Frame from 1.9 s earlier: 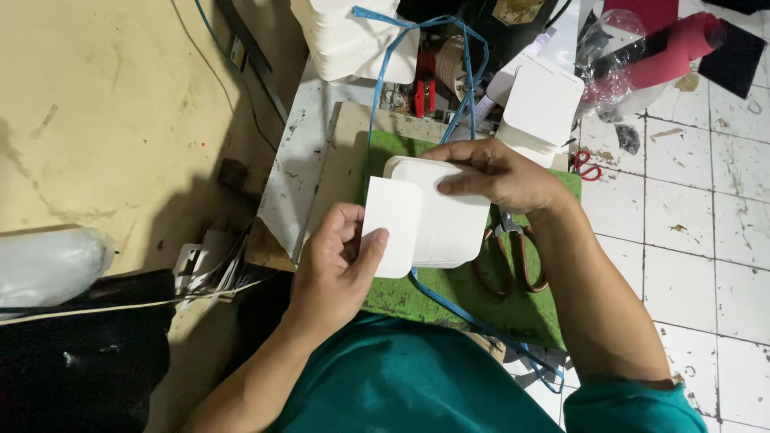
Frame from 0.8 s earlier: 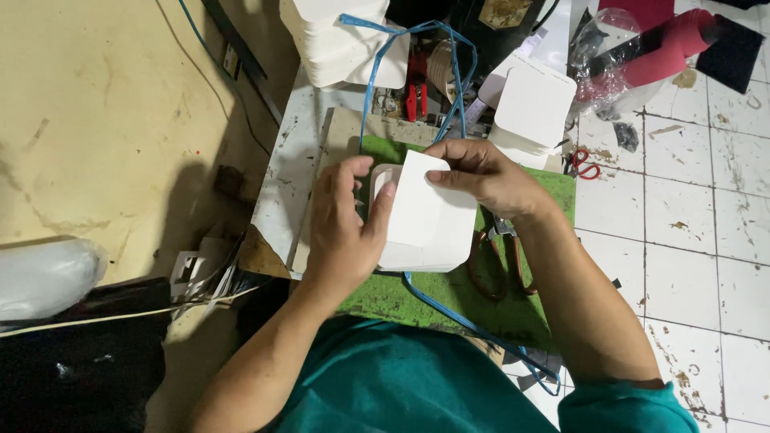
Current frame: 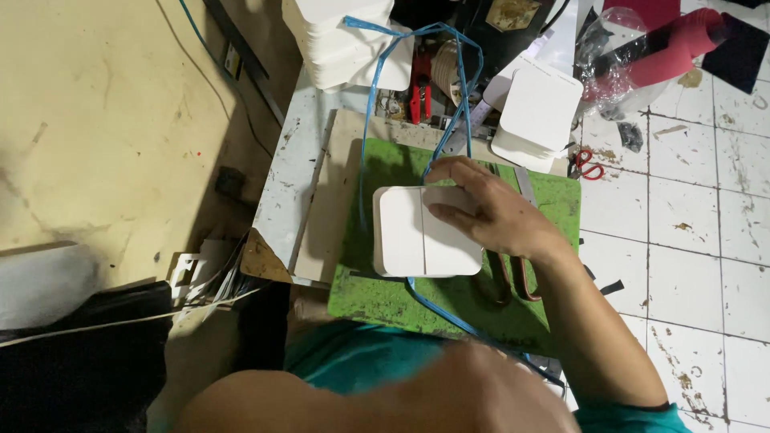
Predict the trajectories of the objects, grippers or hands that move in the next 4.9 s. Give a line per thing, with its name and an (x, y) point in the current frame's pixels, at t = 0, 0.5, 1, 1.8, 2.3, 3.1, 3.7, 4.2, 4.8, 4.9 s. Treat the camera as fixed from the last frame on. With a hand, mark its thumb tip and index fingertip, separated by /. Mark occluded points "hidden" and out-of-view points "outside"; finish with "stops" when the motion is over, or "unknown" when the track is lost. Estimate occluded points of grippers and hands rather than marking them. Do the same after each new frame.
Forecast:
stack of white rounded cards: (426, 231) (424, 228) (424, 228) (416, 222) (430, 249) (441, 221) (441, 228) (429, 235) stops
small white half card: (451, 233) (449, 233) (448, 237) (439, 228) (458, 259) hidden hidden hidden hidden hidden
right hand: (438, 207)/(424, 185) (404, 223)/(405, 180) (396, 230)/(405, 180) (398, 214)/(410, 182) (405, 258)/(417, 189) (439, 260)/(503, 183) (441, 263)/(484, 228) (403, 283)/(456, 238) (438, 295)/(455, 221) (463, 258)/(459, 213)

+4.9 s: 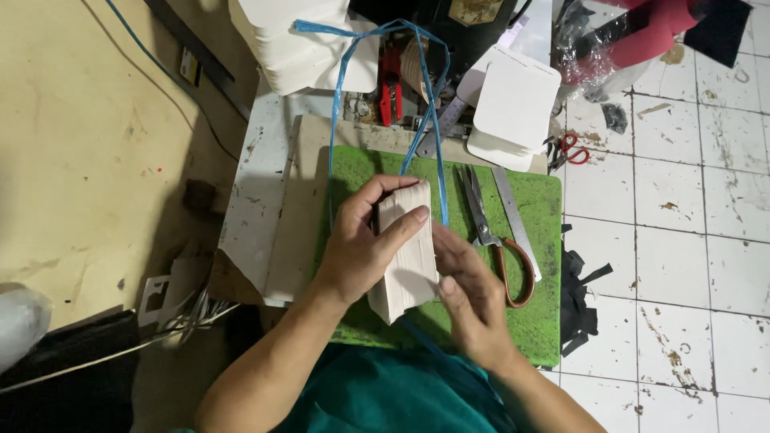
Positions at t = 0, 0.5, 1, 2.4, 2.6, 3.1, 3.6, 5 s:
right hand: (441, 281)/(438, 230) (427, 256)/(424, 226) (424, 236)/(420, 220) (435, 257)/(447, 226) (434, 257)/(443, 224) (436, 256)/(441, 222) (431, 262)/(434, 235) (460, 246)/(439, 227)

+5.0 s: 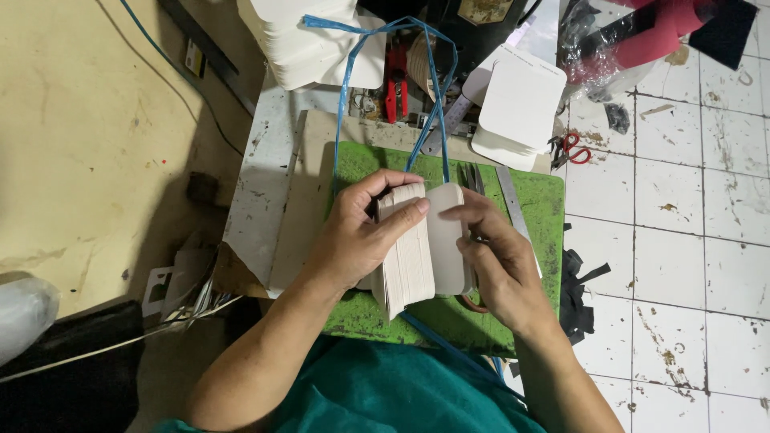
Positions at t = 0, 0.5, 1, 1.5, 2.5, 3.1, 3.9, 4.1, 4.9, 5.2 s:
right hand: (466, 240)/(446, 220) (431, 252)/(439, 225) (433, 249)/(438, 225) (437, 250)/(440, 226) (451, 248)/(452, 213) (428, 254)/(440, 223) (457, 243)/(441, 229) (428, 257)/(437, 229) (433, 252)/(439, 228) (435, 251)/(438, 228)

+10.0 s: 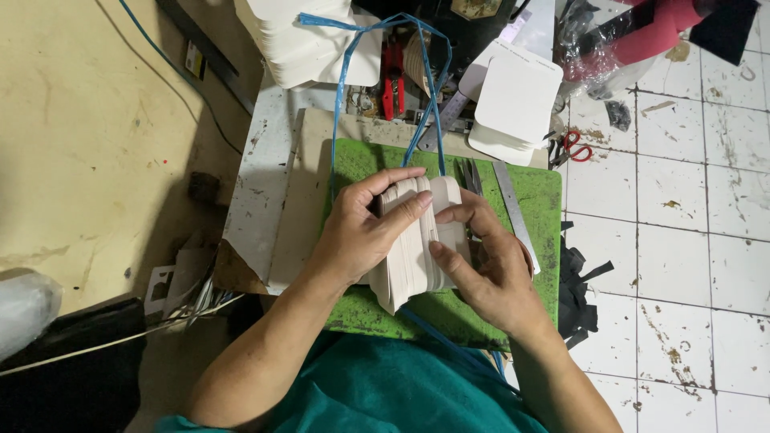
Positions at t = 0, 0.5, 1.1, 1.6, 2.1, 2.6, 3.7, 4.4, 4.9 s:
right hand: (437, 249)/(436, 225) (419, 254)/(426, 226) (427, 252)/(431, 225) (448, 244)/(446, 209) (422, 254)/(429, 227) (424, 254)/(429, 226) (443, 249)/(437, 215) (423, 255)/(429, 226) (427, 253)/(430, 227)

